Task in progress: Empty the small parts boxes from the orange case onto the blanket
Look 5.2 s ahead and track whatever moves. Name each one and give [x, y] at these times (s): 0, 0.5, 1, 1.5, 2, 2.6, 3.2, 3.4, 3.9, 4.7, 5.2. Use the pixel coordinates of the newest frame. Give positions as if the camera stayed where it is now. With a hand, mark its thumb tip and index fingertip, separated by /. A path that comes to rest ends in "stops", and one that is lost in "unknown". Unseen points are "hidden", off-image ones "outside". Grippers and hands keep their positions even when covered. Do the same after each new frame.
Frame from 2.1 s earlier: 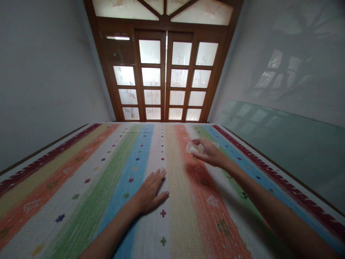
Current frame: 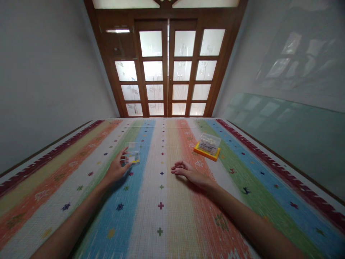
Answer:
small clear plastic box: [132, 154] [121, 149] [127, 153] [115, 152] [90, 160] [95, 164] [94, 168] stops
clear plastic box: [210, 140] [210, 140] [210, 140] [210, 140] [210, 140] [210, 140] [210, 141] [210, 141] [210, 139] [171, 182] [164, 181]
bunch of small yellow pieces: [135, 162] [117, 158] [120, 159] [123, 160] stops
left hand: [131, 161]/[130, 148] [113, 160]/[121, 149] [118, 162]/[127, 156] [113, 157]/[115, 148] [95, 162]/[81, 157] [103, 169]/[95, 168] [125, 164]/[124, 157] [127, 159]/[128, 156] [126, 162]/[131, 156] [169, 194]/[169, 170] [167, 189]/[169, 171]
right hand: [176, 171]/[175, 167] [176, 175]/[173, 172] [176, 176]/[172, 174] [175, 176]/[172, 175] [176, 177]/[173, 175] [181, 170]/[178, 171] [209, 144]/[209, 138] [208, 146]/[209, 137] [206, 143]/[207, 136] [173, 192]/[171, 179] [169, 184]/[165, 179]

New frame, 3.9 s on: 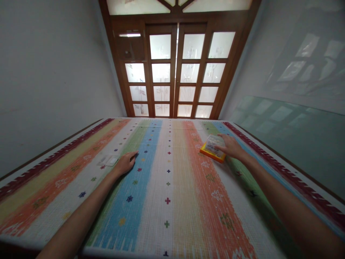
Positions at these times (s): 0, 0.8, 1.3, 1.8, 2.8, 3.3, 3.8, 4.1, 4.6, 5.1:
clear plastic box: [216, 141] [177, 179] [170, 179] [170, 176] [178, 180] [175, 182] [138, 155] [124, 144] [132, 147] [138, 148]
bunch of small cream pieces: hidden hidden hidden hidden [177, 179] [177, 184] [140, 160] [126, 152] [127, 154] [131, 156]
left hand: [135, 158]/[139, 153] [175, 191]/[176, 168] [173, 186]/[176, 169] [172, 185]/[175, 169] [176, 184]/[171, 157] [173, 189]/[175, 163] [135, 161]/[134, 142] [122, 154]/[120, 138] [126, 157]/[130, 141] [127, 158]/[138, 147]
right hand: [213, 144]/[214, 138] [179, 189]/[177, 177] [175, 182]/[171, 177] [173, 180]/[169, 173] [180, 161]/[181, 167] [183, 152]/[179, 159] [179, 170]/[177, 174] [180, 173]/[177, 178] [181, 171]/[179, 181] [181, 172]/[179, 181]

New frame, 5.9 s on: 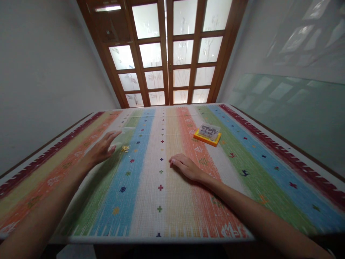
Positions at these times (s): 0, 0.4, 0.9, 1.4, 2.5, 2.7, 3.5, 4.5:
clear plastic box: [123, 136] [116, 133] [117, 138] [114, 139] [104, 143] stops
left hand: [116, 145]/[120, 132] [120, 134]/[110, 128] [121, 140]/[116, 144] [119, 142]/[112, 145] [107, 149]/[107, 150] [108, 148]/[107, 149] [111, 147]/[112, 148] [136, 148]/[135, 143]

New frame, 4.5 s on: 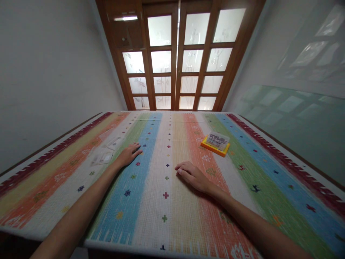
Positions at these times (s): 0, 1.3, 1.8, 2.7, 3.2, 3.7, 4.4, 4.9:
clear plastic box for brown pieces: [217, 140] [209, 137] [177, 175] [176, 170] [176, 170] [174, 171] [177, 174] [137, 152]
bunch of small brown pieces: [217, 140] [208, 137] [175, 175] [176, 171] [177, 172] [174, 175] [177, 177] [137, 156]
left hand: [141, 151]/[141, 146] [138, 149]/[142, 148] [136, 156]/[135, 143] [175, 180]/[179, 161] [179, 180]/[178, 161] [178, 182]/[177, 161] [174, 184]/[176, 158] [136, 159]/[132, 141]
right hand: [179, 171]/[176, 176] [206, 142]/[205, 132] [180, 178]/[177, 174] [177, 175]/[172, 171] unknown

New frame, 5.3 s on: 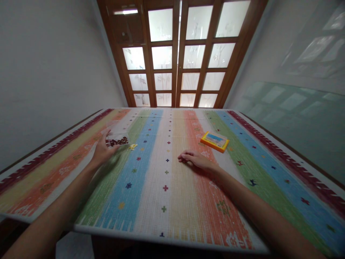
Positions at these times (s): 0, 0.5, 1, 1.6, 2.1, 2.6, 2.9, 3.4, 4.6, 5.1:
clear plastic box for brown pieces: [117, 138] [121, 138] [132, 136] [139, 135] [138, 135] [139, 131] [144, 129] [137, 127] stops
bunch of small brown pieces: [117, 142] [121, 143] [128, 146] [130, 148] stops
left hand: [119, 144]/[113, 129] [123, 146]/[121, 133] [124, 146]/[128, 134] [123, 145]/[132, 135] [123, 144]/[131, 136] [137, 136]/[131, 125] [139, 136]/[139, 136] [139, 137]/[142, 137] [120, 144]/[125, 140] [117, 139]/[120, 135]

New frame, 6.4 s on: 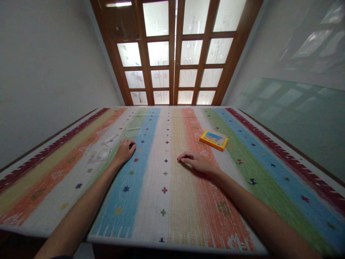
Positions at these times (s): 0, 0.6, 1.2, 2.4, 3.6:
clear box of blue pieces: [215, 137] [215, 136] [191, 153] [173, 164] [143, 154]
left hand: [135, 145]/[135, 146] [136, 145]/[137, 145] [136, 145]/[138, 145] [171, 173]/[174, 158] [140, 159]/[138, 139]
right hand: [182, 161]/[178, 162] [210, 139]/[211, 133] [191, 157]/[188, 147] [176, 169]/[169, 166] [182, 150]/[179, 154]

